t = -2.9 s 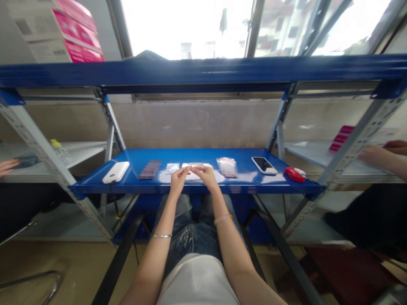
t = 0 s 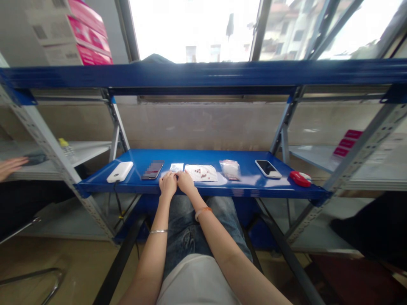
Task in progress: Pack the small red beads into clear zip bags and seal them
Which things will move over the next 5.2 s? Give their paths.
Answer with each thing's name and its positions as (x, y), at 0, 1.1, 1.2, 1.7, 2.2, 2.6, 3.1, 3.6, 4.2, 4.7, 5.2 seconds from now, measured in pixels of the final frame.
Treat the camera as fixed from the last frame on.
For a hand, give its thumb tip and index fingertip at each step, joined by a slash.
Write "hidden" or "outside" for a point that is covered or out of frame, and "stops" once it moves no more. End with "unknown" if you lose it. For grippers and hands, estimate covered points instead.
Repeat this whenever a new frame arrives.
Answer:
clear zip bag: (230, 169) (230, 169) (229, 166) (221, 163) (201, 185) (197, 187) (203, 181) stops
left hand: (175, 176)/(177, 173) (179, 174)/(177, 166) (184, 173)/(184, 165) (195, 168)/(192, 162) (203, 173)/(202, 173) (205, 177)/(203, 175) (201, 171)/(201, 173) (203, 176)/(204, 174) (205, 176)/(206, 173) (205, 176)/(206, 172) (202, 175)/(205, 171)
right hand: (178, 177)/(174, 176) (218, 170)/(220, 164) (228, 172)/(233, 167) (225, 165)/(225, 163) (207, 174)/(204, 181) (203, 184)/(202, 186) (203, 174)/(202, 179) (205, 173)/(203, 178) (203, 171)/(204, 179) (206, 173)/(205, 177) (206, 174)/(203, 176)

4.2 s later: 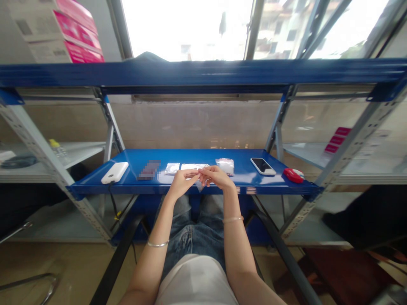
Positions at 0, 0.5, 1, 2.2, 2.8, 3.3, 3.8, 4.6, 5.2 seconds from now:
clear zip bag: (200, 180) (201, 179) (201, 178) (200, 178) (199, 179) (197, 177) (190, 171) (188, 168) (190, 167)
left hand: (201, 175)/(202, 172) (201, 175)/(202, 170) (198, 173)/(201, 170) (200, 176)/(203, 172) (199, 173)/(198, 172) (197, 173)/(198, 174) (187, 169)/(188, 171) (183, 168)/(183, 167) (187, 175)/(191, 165)
right hand: (199, 170)/(200, 178) (202, 172)/(201, 176) (201, 173)/(199, 175) (200, 171)/(200, 177) (199, 171)/(199, 177) (195, 170)/(196, 178) (188, 170)/(189, 175) (189, 171)/(190, 177) (190, 171)/(192, 178)

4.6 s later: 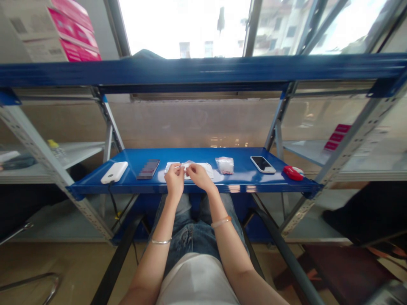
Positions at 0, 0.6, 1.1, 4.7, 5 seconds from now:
clear zip bag: (187, 167) (190, 166) (190, 166) (192, 162) (214, 160)
left hand: (183, 168)/(182, 166) (187, 174)/(190, 164) (186, 174)/(189, 163) unknown
right hand: (188, 170)/(189, 176) (189, 170)/(192, 177) (190, 161)/(187, 167) (180, 166)/(194, 157) (202, 158)/(215, 157)

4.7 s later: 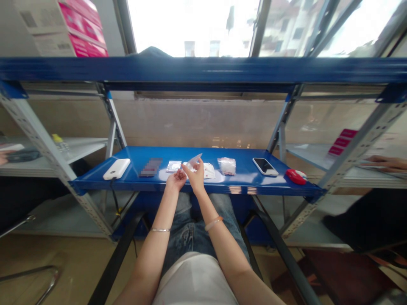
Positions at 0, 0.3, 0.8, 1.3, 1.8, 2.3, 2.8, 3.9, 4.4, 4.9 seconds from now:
clear zip bag: (194, 162) (216, 160) (222, 163) (220, 163) (203, 169) (207, 160) (196, 157) (193, 152) stops
right hand: (182, 165)/(196, 157) (205, 158)/(218, 157) (213, 159)/(225, 161) (214, 161)/(222, 162) (199, 169)/(196, 166) (206, 160)/(199, 161) (201, 161)/(199, 163) stops

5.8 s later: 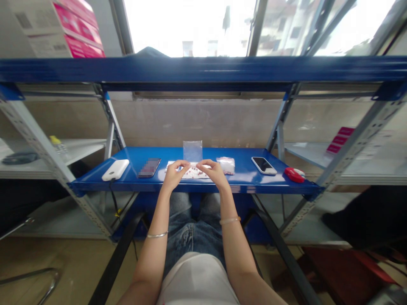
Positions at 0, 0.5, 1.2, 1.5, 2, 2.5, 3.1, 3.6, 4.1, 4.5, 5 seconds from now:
clear zip bag: (193, 152) (193, 152) (193, 153) (194, 153) (191, 153) (179, 157) (171, 165) (171, 164) (169, 167) stops
clear zip bag: (226, 164) (226, 164) (226, 164) (226, 164) (226, 164) (226, 164) (226, 164) (226, 164) (226, 164) (226, 163) (219, 159)
left hand: (190, 166)/(190, 166) (191, 166)/(191, 166) (190, 166)/(190, 166) (191, 166)/(190, 167) (188, 165)/(187, 165) (177, 164)/(177, 164) (169, 170)/(168, 166) (167, 168)/(167, 165) (166, 168)/(164, 165) (190, 170)/(191, 170) (193, 166)/(191, 160)
right hand: (198, 166)/(198, 166) (198, 166)/(198, 166) (193, 166)/(193, 167) (193, 166)/(193, 167) (192, 163)/(190, 165) (186, 165)/(187, 163) (176, 180)/(170, 172) (171, 175)/(169, 169) (190, 170)/(189, 166) (223, 169)/(228, 167) (221, 161)/(218, 160)

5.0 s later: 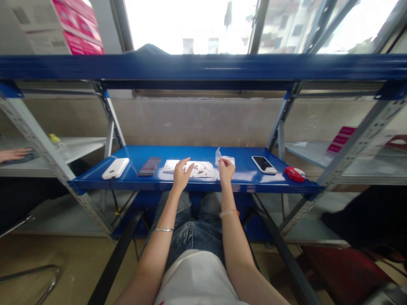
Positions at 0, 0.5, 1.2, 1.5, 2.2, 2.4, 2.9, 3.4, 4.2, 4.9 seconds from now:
clear zip bag: (219, 158) (191, 165) (195, 164) (199, 164) (199, 165) (198, 166) (193, 164) (192, 164) (193, 163) (197, 162)
left hand: (193, 164)/(191, 159) (186, 160)/(186, 159) (194, 162)/(191, 153) (201, 165)/(198, 157) (198, 165)/(200, 164) (196, 165)/(199, 164) (190, 162)/(192, 165) (187, 163)/(189, 162) (188, 171)/(194, 160) (177, 163)/(183, 162)
right hand: (221, 160)/(218, 159) (197, 162)/(195, 163) (200, 156)/(196, 168) (198, 159)/(196, 165) (197, 162)/(199, 167) (196, 164)/(197, 168) (193, 164)/(193, 169) (191, 165)/(190, 170) (192, 158)/(189, 163) (190, 159)/(195, 159)

